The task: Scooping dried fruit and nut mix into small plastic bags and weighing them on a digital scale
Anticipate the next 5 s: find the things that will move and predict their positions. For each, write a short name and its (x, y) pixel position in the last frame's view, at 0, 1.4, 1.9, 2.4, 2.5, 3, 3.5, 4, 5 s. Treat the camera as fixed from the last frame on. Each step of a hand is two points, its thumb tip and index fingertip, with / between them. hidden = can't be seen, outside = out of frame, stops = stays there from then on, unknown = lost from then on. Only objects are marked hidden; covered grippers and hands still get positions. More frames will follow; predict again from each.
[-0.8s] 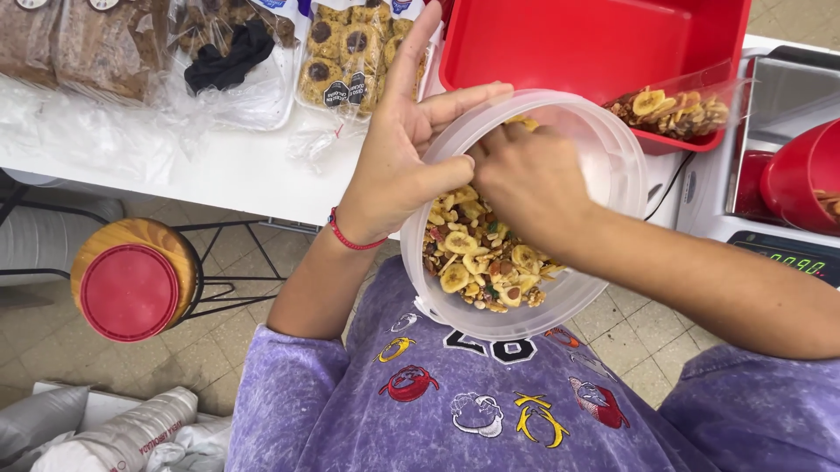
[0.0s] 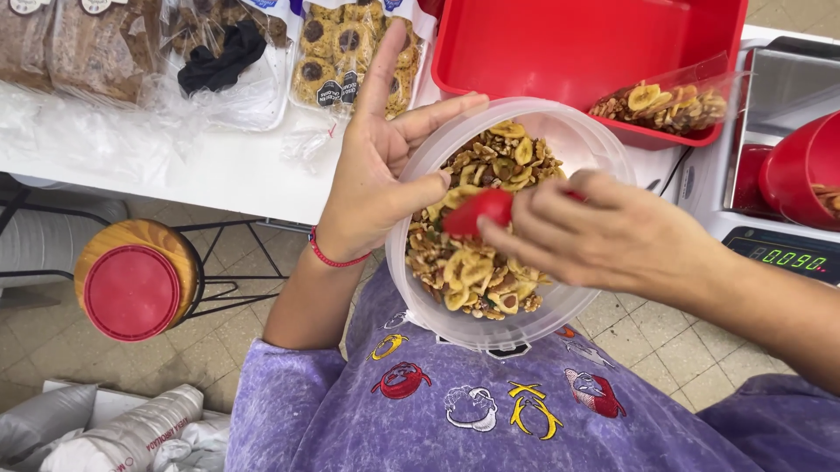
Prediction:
clear plastic bucket of fruit and nut mix: (509, 223) (531, 217) (531, 218) (477, 179) (455, 161) (430, 151) (389, 147) stops
red plastic scoop: (483, 212) hidden (492, 200) (490, 191) (485, 174) (511, 140) (815, 242) outside outside
small clear bag of fruit and nut mix: (828, 199) (828, 199) (828, 199) (828, 199) (828, 199) (828, 199) (828, 199) (828, 199) outside
left hand: (457, 174)/(397, 31) (462, 177)/(404, 34) (470, 174)/(410, 31) (387, 131)/(314, 27) (354, 126)/(290, 43) (328, 125)/(268, 71) (311, 190)/(243, 150) outside outside
right hand: (546, 206)/(483, 214) (499, 196)/(476, 170) (519, 199)/(511, 184) (532, 212)/(517, 164) (533, 196)/(527, 163) (562, 159)/(557, 131) outside outside outside

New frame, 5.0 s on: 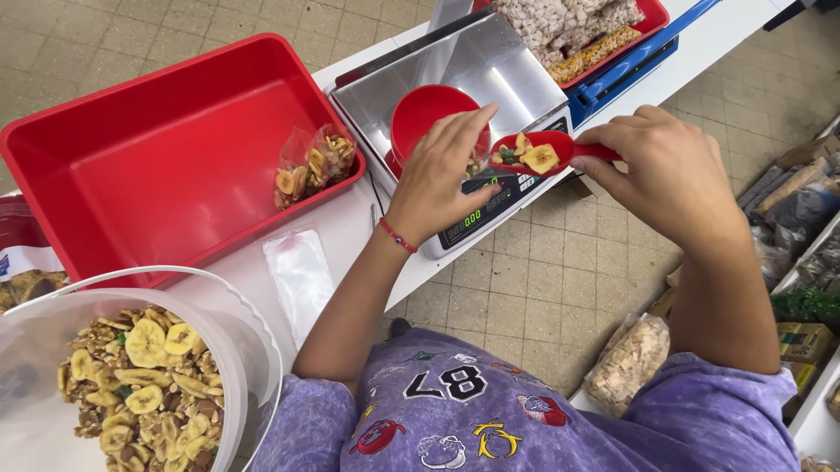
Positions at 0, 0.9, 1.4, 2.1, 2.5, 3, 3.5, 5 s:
red plastic scoop: (541, 152) (541, 140) (545, 139) (532, 136) (717, 196) (672, 187) (575, 140) (513, 131)
left hand: (502, 190)/(494, 108) (503, 181)/(491, 98) (502, 188)/(488, 114) (477, 167)/(463, 93) (471, 247)/(430, 192) (463, 281)/(425, 247) (483, 194)/(455, 130) (465, 153)/(443, 97)
right hand: (575, 162)/(585, 146) (577, 145)/(582, 124) (581, 144)/(588, 125) (571, 130)/(574, 150) (715, 208)/(733, 201) (649, 214)/(634, 201) (612, 126)/(620, 115) (545, 129)/(551, 110)

